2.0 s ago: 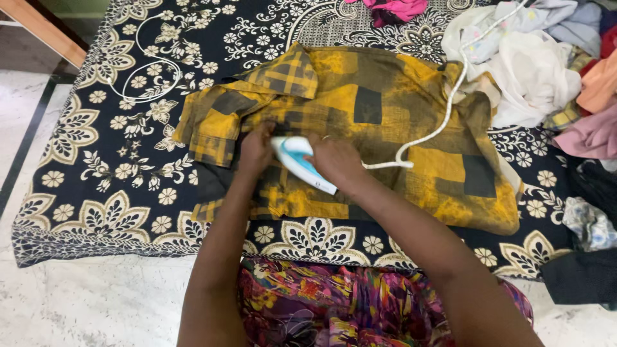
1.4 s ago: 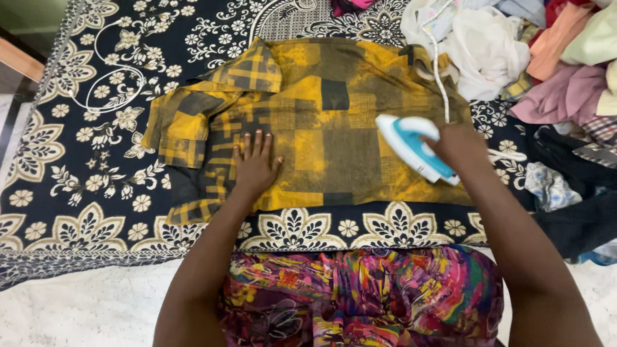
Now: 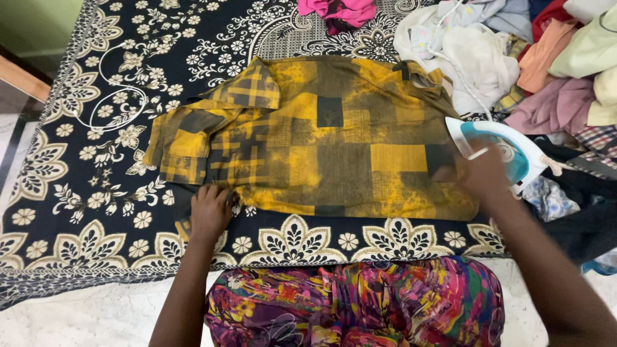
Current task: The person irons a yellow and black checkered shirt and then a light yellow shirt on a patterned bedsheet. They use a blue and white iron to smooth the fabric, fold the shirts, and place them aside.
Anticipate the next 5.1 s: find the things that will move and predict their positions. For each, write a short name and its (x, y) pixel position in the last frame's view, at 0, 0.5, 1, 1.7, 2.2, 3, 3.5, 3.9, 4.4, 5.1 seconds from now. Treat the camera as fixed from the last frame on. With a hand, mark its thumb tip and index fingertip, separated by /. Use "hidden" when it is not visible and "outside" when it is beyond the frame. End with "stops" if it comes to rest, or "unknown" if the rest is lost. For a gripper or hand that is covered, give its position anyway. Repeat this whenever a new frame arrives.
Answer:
blue and white iron: (499, 154) (499, 154) (494, 170) (313, 153) (317, 157) (317, 157) (317, 157) (308, 159) (386, 105) (266, 117)
yellow and black checkered shirt: (318, 140) (315, 161) (320, 172) (318, 180) (318, 183) (310, 177) (310, 183) (319, 174) stops
left hand: (230, 200)/(229, 188) (243, 233)/(241, 225) (253, 141)/(236, 123) (238, 140)/(230, 124) (238, 141)/(229, 125) (414, 154)/(410, 131) (433, 159)/(421, 129) (237, 130)/(228, 126) (233, 143)/(231, 117) (212, 105)/(202, 94)
right hand: (438, 174)/(452, 146) (438, 221)/(440, 220) (504, 165)/(517, 148) (308, 156)/(310, 123) (468, 80)/(476, 67) (462, 58)/(452, 61) (471, 92)/(478, 88) (325, 165)/(325, 130) (396, 100)/(405, 87) (278, 115)/(274, 98)

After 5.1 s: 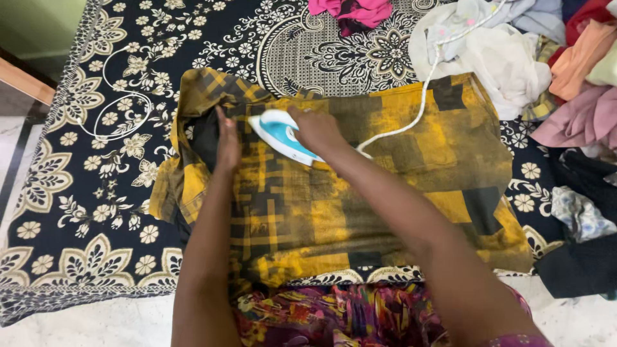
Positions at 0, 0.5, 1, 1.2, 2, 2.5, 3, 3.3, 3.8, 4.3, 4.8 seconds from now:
blue and white iron: (285, 136) (504, 150) (557, 169) stops
yellow and black checkered shirt: (337, 188) (337, 188) (343, 189) (340, 189) (337, 158) (340, 206) (346, 230) (355, 218) (335, 219) (334, 209) (342, 203)
left hand: (227, 120)/(216, 107) (265, 156)/(249, 134) (227, 299)/(213, 274) (210, 284)/(208, 279) (235, 220)/(217, 190) (203, 276)/(210, 262) (283, 295)/(264, 256) (231, 273)/(235, 268) (142, 328)/(138, 320) (141, 134)/(141, 126) (218, 160)/(207, 157)
right hand: (296, 132)/(292, 113) (517, 142)/(527, 129) (478, 272)/(475, 242) (480, 269)/(479, 257) (450, 191)/(451, 175) (487, 239)/(482, 229) (478, 228)/(477, 211) (501, 203)/(502, 193) (533, 192)/(537, 192) (470, 160)/(472, 152) (457, 161)/(454, 152)

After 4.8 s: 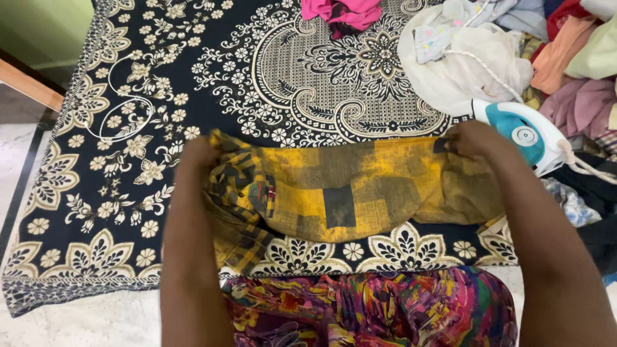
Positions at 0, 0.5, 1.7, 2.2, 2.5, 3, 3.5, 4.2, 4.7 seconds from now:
blue and white iron: (522, 136) (522, 136) (522, 136) (522, 115) (374, 182) (303, 188) (254, 182) (483, 179) (532, 181)
yellow and black checkered shirt: (337, 191) (293, 62) (316, 169) (316, 169) (316, 169) (316, 169) (316, 169) (316, 169) (332, 170)
left hand: (219, 147)/(209, 145) (81, 144)/(56, 132) (273, 164)/(251, 141) (262, 174)/(250, 174) (198, 164)/(186, 153) (191, 145)/(176, 146) (184, 142)/(174, 146) (274, 171)/(254, 149) (169, 199)/(163, 202)
right hand: (448, 148)/(446, 140) (503, 92)/(494, 89) (449, 153)/(472, 142) (527, 107)/(548, 95) (375, 180)/(375, 156) (310, 190)/(309, 169) (249, 178)/(241, 163) (490, 160)/(507, 151) (412, 155)/(421, 122)

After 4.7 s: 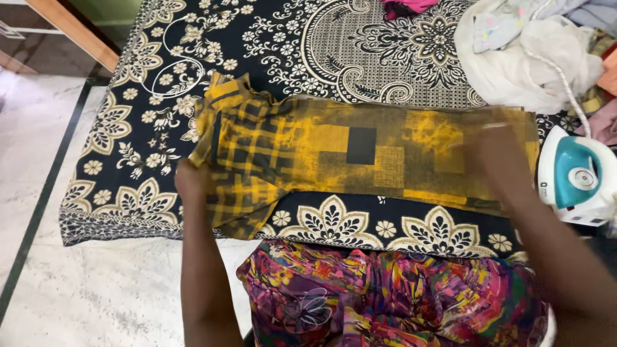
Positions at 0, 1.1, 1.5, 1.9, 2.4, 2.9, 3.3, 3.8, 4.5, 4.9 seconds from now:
yellow and black checkered shirt: (362, 154) (367, 148) (371, 150) (370, 157) (373, 163) (371, 156) stops
left hand: (203, 165)/(197, 167) (303, 165)/(294, 151) (304, 174)/(306, 162) (305, 168)/(311, 158) (315, 166)/(329, 159) (247, 182)/(248, 177) (321, 137)/(326, 127) (306, 114)/(299, 114) (308, 178)/(300, 167) (299, 125)/(296, 115)
right hand: (451, 142)/(464, 109) (395, 88)/(395, 89) (441, 152)/(423, 138) (360, 265)/(356, 243) (338, 130)/(345, 126) (465, 135)/(475, 122) (509, 126)/(512, 111) (485, 141)/(478, 122) (570, 111)/(573, 107) (539, 174)/(544, 173)

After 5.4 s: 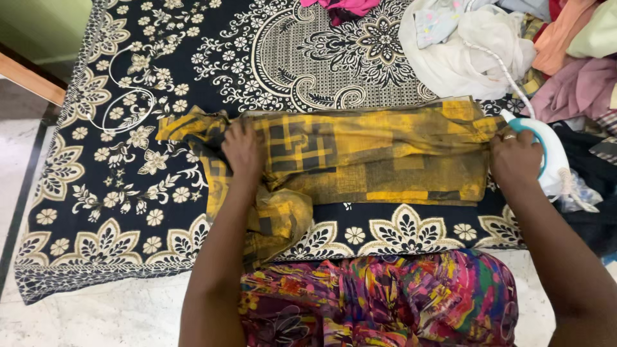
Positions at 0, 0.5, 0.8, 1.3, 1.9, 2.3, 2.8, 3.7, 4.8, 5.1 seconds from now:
blue and white iron: (540, 152) (540, 152) (516, 157) (458, 102) (369, 156) (409, 164) (494, 148) (518, 153) stops
left hand: (260, 138)/(250, 124) (292, 191)/(282, 179) (277, 157)/(268, 146) (271, 166)/(251, 140) (277, 190)/(248, 143) (273, 188)/(248, 141) (273, 187)/(247, 143) (329, 125)/(321, 117) (256, 151)/(252, 138) (243, 145)/(238, 141)
right hand: (498, 149)/(500, 143) (491, 155)/(495, 153) (532, 135)/(550, 119) (468, 100)/(479, 58) (375, 139)/(363, 120) (418, 145)/(405, 122) (509, 132)/(503, 108) (349, 211)/(354, 120) (433, 153)/(420, 115) (427, 130)/(428, 120)

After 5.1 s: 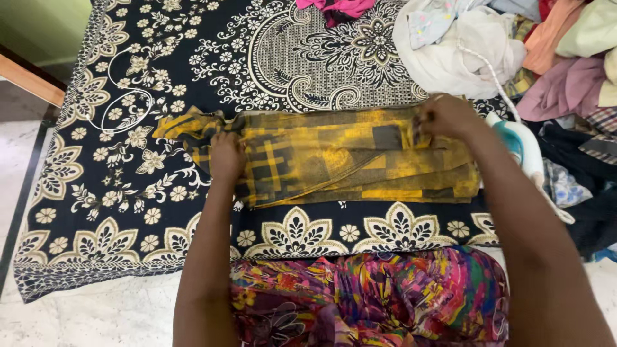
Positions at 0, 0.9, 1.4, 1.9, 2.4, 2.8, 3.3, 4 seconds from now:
blue and white iron: (516, 149) (511, 170) (343, 148) (424, 151) (514, 143) (526, 146) stops
yellow and black checkered shirt: (331, 157) (331, 155) (331, 155) (331, 155) (331, 155) (333, 155) (328, 155) (298, 157)
left hand: (243, 145)/(237, 141) (262, 159)/(251, 141) (268, 156)/(254, 138) (262, 157)/(249, 140) (324, 156)/(300, 135) (387, 172)/(378, 144) (387, 172)/(379, 144) (328, 130)/(324, 124)
right hand: (423, 130)/(424, 120) (518, 149)/(523, 134) (348, 135)/(339, 107) (427, 136)/(418, 115) (517, 119)/(531, 96) (446, 134)/(484, 123) (448, 133)/(463, 133) (351, 122)/(357, 106)

